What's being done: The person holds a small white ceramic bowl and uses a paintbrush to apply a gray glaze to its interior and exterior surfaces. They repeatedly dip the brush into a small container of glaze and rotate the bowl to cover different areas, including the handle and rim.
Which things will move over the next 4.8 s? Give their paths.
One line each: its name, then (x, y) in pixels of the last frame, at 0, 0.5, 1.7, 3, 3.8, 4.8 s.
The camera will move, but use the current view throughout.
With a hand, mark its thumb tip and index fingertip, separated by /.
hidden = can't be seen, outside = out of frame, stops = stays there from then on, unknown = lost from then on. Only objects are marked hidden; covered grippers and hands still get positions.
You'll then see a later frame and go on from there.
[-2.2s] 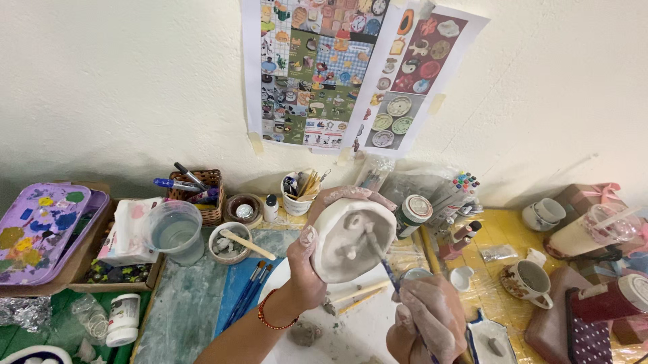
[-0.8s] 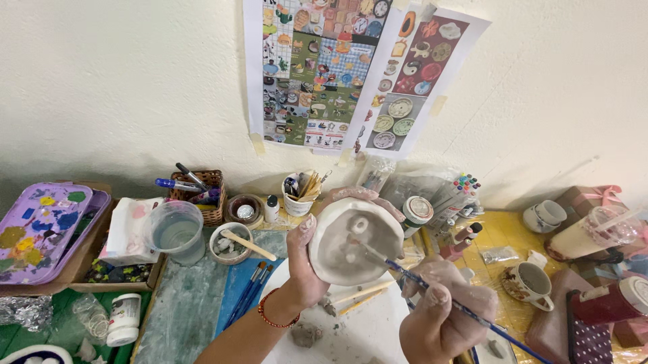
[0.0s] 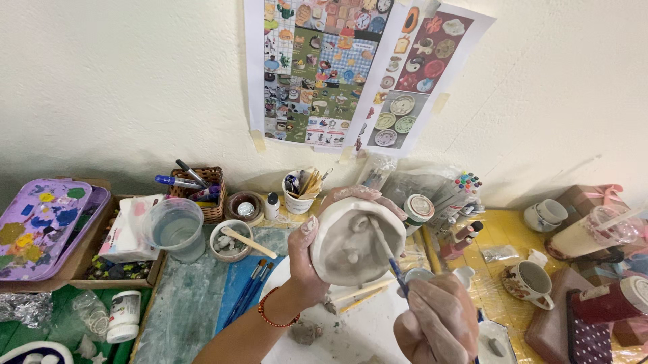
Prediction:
small white-gray clay bowl: (357, 242) (359, 241) (371, 243) (374, 250) stops
blue-handled paintbrush: (404, 287) (417, 301) (491, 320) (439, 310) (441, 305) (427, 307)
left hand: (316, 214)/(375, 201) (322, 215)/(380, 200) (336, 210)/(391, 202) (339, 217)/(390, 207) (340, 220)/(392, 209) (331, 221)/(386, 210)
right hand: (402, 303)/(413, 295) (424, 306)/(429, 303) (519, 335)/(517, 331) (456, 313)/(451, 313) (451, 298)/(430, 304) (438, 306)/(421, 318)

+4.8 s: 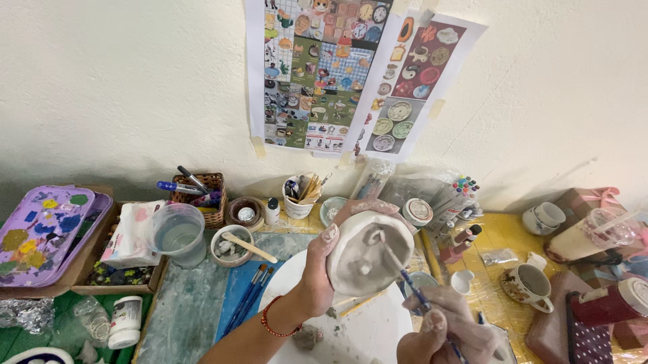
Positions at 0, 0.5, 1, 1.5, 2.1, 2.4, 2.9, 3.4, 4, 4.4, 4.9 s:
small white-gray clay bowl: (370, 254) (373, 252) (370, 249) (361, 241) (357, 243) (356, 240) (340, 223) (356, 223) (366, 237) (368, 239) (361, 239)
blue-handled paintbrush: (426, 307) (410, 310) (409, 317) (405, 305) (433, 298) (430, 293) (446, 292) (462, 308) (429, 298) (424, 296) (433, 293)
left hand: (330, 222)/(385, 211) (346, 239)/(388, 212) (345, 240)/(383, 208) (326, 224)/(371, 196) (311, 217)/(369, 198) (307, 214)/(364, 195) (298, 200)/(351, 179) (308, 198)/(350, 190) (324, 203)/(383, 195) (328, 208)/(385, 199) (318, 212)/(378, 196)
right hand: (437, 307)/(421, 318) (416, 314)/(411, 318) (414, 320)/(411, 327) (406, 300)/(418, 305) (432, 284)/(438, 290) (421, 278)/(427, 282) (458, 289)/(458, 281) (444, 305)/(449, 306) (435, 301)/(421, 299) (431, 288)/(417, 285) (430, 285)/(439, 284)

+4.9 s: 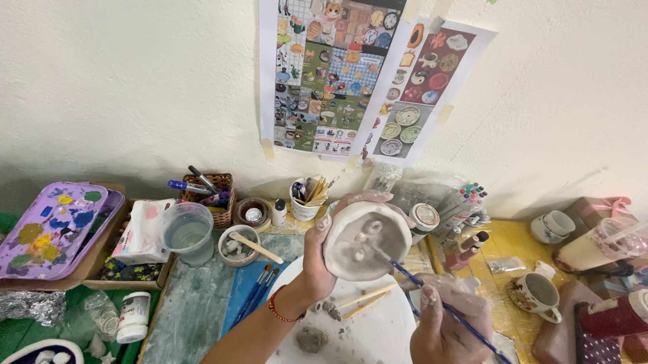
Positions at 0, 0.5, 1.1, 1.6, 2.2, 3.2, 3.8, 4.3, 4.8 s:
small white-gray clay bowl: (367, 242) (354, 238) (354, 237) (361, 242) (356, 237) (363, 241) stops
blue-handled paintbrush: (437, 299) (389, 318) (422, 302) (423, 304) (432, 308) (439, 303) (463, 319) (494, 335) (381, 310)
left hand: (325, 214)/(384, 200) (312, 236)/(359, 198) (310, 236)/(358, 198) (320, 241)/(366, 201) (315, 229)/(362, 198) (327, 237)/(374, 200) (322, 226)/(371, 199) (320, 208)/(378, 194) (314, 219)/(371, 192)
right hand: (434, 291)/(443, 290) (387, 305)/(392, 304) (418, 288)/(425, 293) (422, 288)/(427, 292) (430, 290)/(421, 299) (439, 291)/(424, 292) (477, 327)/(464, 324) (486, 317)/(484, 317) (396, 321)/(388, 312)

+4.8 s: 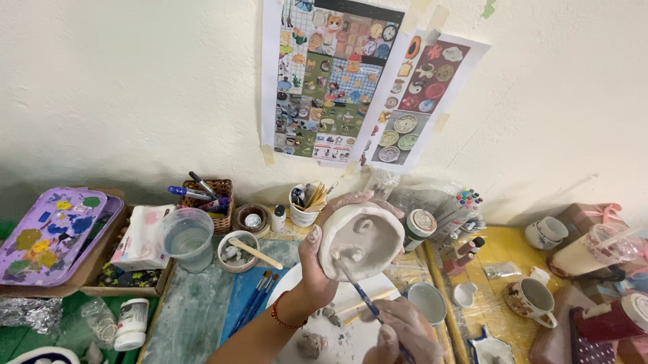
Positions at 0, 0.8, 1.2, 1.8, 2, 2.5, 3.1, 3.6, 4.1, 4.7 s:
small white-gray clay bowl: (361, 242) (356, 245) (352, 244) (355, 249) (356, 257) (351, 256) stops
blue-handled paintbrush: (379, 314) (419, 313) (496, 320) (470, 322) (420, 314) (405, 320) (411, 314) (408, 316) (389, 319) (387, 321)
left hand: (314, 224)/(369, 198) (312, 240)/(364, 211) (305, 239)/(358, 208) (317, 262)/(366, 217) (330, 277)/(373, 234) (321, 288)/(372, 236) (324, 281)/(372, 233) (327, 278)/(376, 235) (325, 272)/(372, 234) (329, 267)/(372, 229)
right hand: (393, 326)/(386, 317) (428, 312)/(422, 306) (500, 314)/(486, 322) (493, 331)/(470, 324) (433, 322)/(423, 311) (412, 319)/(402, 315) (419, 317)/(418, 304) (418, 318)/(417, 307) (402, 324)/(398, 312) (398, 323)/(391, 312)

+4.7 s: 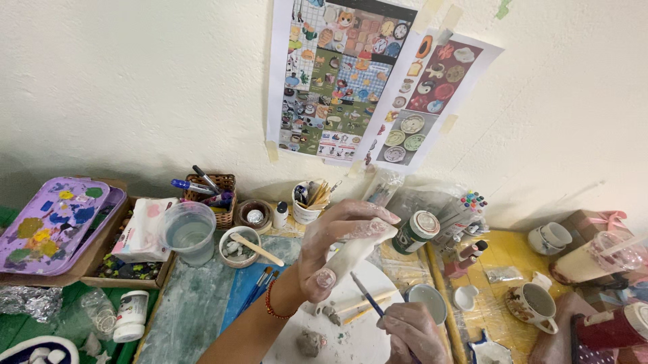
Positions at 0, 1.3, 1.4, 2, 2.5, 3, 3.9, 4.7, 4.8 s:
small white-gray clay bowl: (353, 254) (377, 248) (375, 255) (354, 231) (354, 238) (349, 237) (367, 256) stops
blue-handled paintbrush: (389, 321) (412, 334) (400, 321) (428, 311) (404, 315) (399, 313) (470, 299) (468, 301) (467, 304)
left hand: (335, 268)/(379, 229) (336, 240)/(381, 206) (335, 256)/(375, 208) (317, 236)/(346, 188) (331, 267)/(339, 201) (336, 278)/(334, 206) (340, 254)/(389, 231) stops
right hand: (400, 323)/(393, 312) (425, 345)/(413, 334) (398, 327)/(388, 320) (418, 297)/(422, 295) (411, 299)/(393, 305) (411, 311)/(398, 307) (448, 287)/(450, 275) (451, 293)/(450, 281) (444, 288)/(442, 277)

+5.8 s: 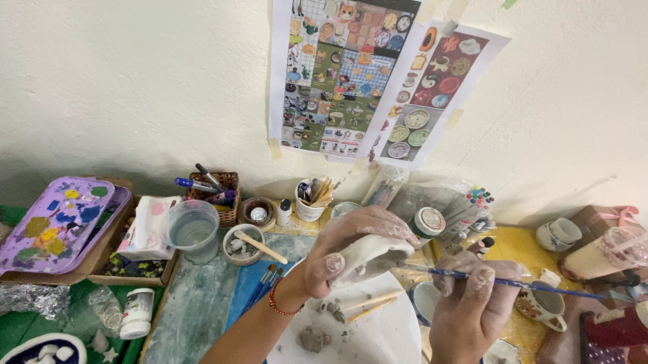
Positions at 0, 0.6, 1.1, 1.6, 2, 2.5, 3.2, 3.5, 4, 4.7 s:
small white-gray clay bowl: (369, 260) (371, 273) (373, 272) (372, 261) (346, 249) (345, 237) (353, 235) (362, 235) (363, 243) (365, 250)
blue-handled paintbrush: (491, 280) (459, 270) (475, 290) (412, 319) (382, 321) (430, 314) (465, 307) (484, 308) (445, 315) (432, 323)
left hand: (343, 254)/(397, 236) (351, 283)/(404, 252) (354, 283)/(402, 252) (364, 299)/(389, 239) (336, 316)/(328, 237) (341, 297)/(311, 217) (323, 267)/(324, 201) (310, 221)/(351, 194) (308, 231)/(353, 206) (319, 244)/(365, 216)
right hand: (481, 270)/(469, 277) (448, 261)/(450, 266) (462, 276)/(466, 281) (414, 316)/(402, 317) (384, 321)/(384, 322) (442, 315)/(442, 303) (478, 294)/(484, 293) (491, 298)/(491, 300) (457, 314)/(466, 307) (456, 323)/(432, 330)

